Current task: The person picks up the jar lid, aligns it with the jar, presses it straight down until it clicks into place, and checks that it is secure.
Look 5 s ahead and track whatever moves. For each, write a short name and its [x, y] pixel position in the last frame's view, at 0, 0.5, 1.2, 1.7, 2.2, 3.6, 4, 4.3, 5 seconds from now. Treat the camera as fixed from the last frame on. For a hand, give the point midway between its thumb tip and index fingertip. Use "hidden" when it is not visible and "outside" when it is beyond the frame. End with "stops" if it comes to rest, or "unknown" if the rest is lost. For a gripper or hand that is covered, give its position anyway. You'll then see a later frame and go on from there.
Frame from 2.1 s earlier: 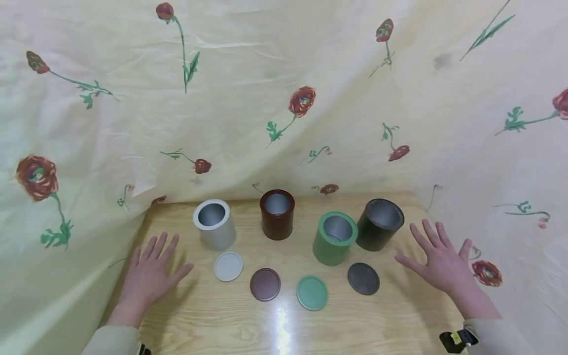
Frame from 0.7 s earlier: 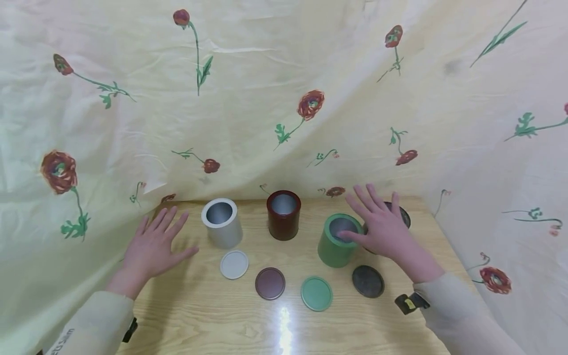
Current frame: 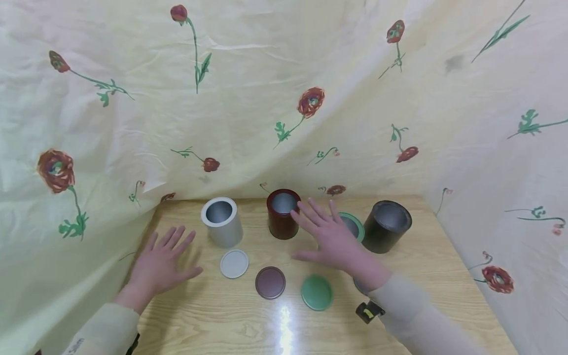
white round lid: [234, 263] [234, 263] [234, 263] [234, 263] [234, 263] [234, 269] [234, 268] [231, 264] [227, 252]
left hand: [207, 250] [214, 262] [225, 266] [227, 266] [231, 267] [235, 271] [235, 271] [232, 267] [228, 256]
right hand: [302, 233] [282, 249] [265, 261] [256, 262] [253, 263] [250, 268] [250, 268] [248, 263] [244, 251]

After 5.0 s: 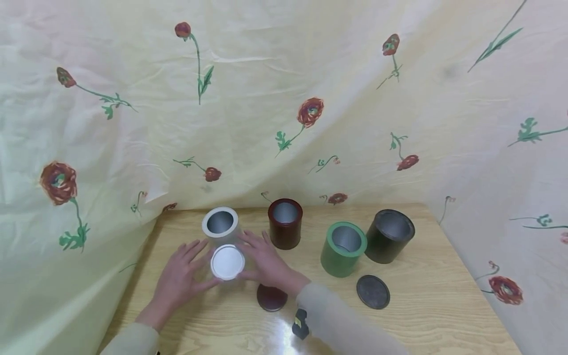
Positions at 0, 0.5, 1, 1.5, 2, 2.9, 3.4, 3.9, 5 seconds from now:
white round lid: [227, 262] [222, 244] [219, 231] [219, 226] [218, 222] stops
left hand: [228, 266] [220, 248] [218, 235] [218, 229] [217, 226] [218, 224] stops
right hand: [245, 261] [239, 244] [237, 231] [236, 225] [235, 222] stops

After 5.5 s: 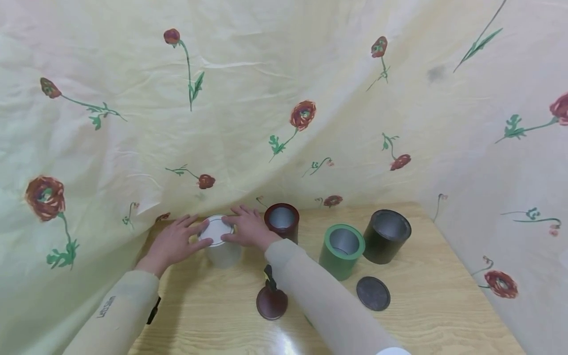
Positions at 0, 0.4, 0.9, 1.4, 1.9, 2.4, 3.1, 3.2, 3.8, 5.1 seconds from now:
left hand: [219, 231] [220, 228] [218, 227] [219, 227] [224, 243] [233, 266] [250, 289] [252, 290] [261, 293] [268, 298]
right hand: [231, 228] [231, 225] [231, 223] [241, 227] [256, 245] [265, 265] [284, 280] [285, 281] [288, 291] [285, 297]

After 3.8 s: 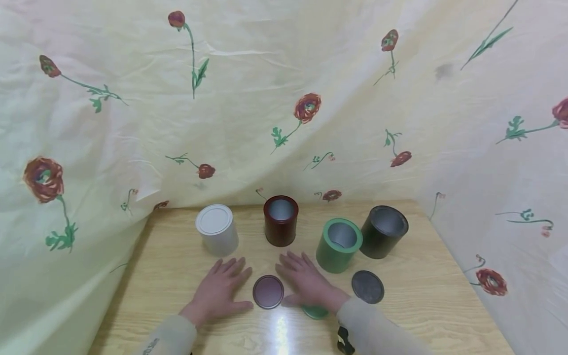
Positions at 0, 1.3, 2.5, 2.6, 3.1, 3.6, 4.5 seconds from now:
dark red round lid: [268, 291] [268, 291] [267, 290] [267, 290] [264, 283] [261, 261] [271, 228]
left hand: [261, 286] [268, 290] [267, 290] [267, 289] [262, 282] [259, 261] [269, 228]
right hand: [288, 284] [284, 289] [284, 291] [284, 290] [281, 283] [279, 262] [289, 229]

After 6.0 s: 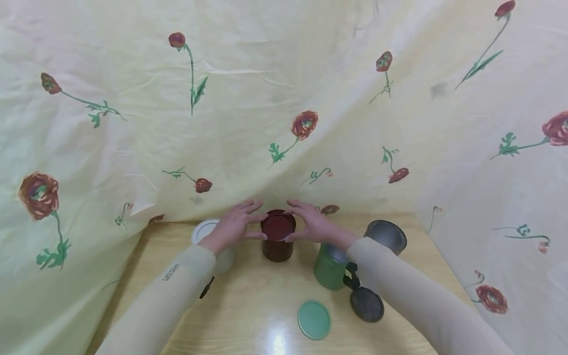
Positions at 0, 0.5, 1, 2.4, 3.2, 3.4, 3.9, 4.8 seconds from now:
right hand: [294, 227] [293, 224] [294, 225] [293, 223] [292, 222] [292, 222] [295, 219] [314, 260]

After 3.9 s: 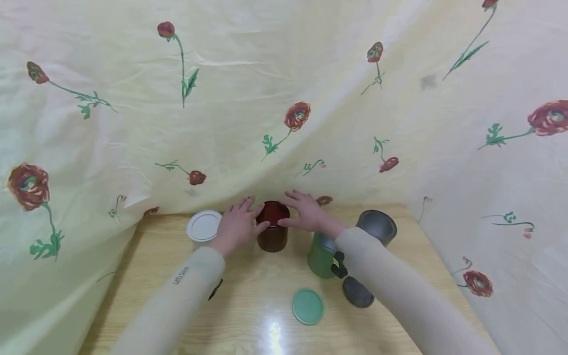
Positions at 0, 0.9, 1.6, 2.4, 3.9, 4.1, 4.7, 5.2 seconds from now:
left hand: [276, 214] [280, 241] [283, 263] [285, 283] unknown
right hand: [289, 210] [306, 249] [310, 274] [315, 302] [329, 305] [328, 305] [324, 307] [321, 305]

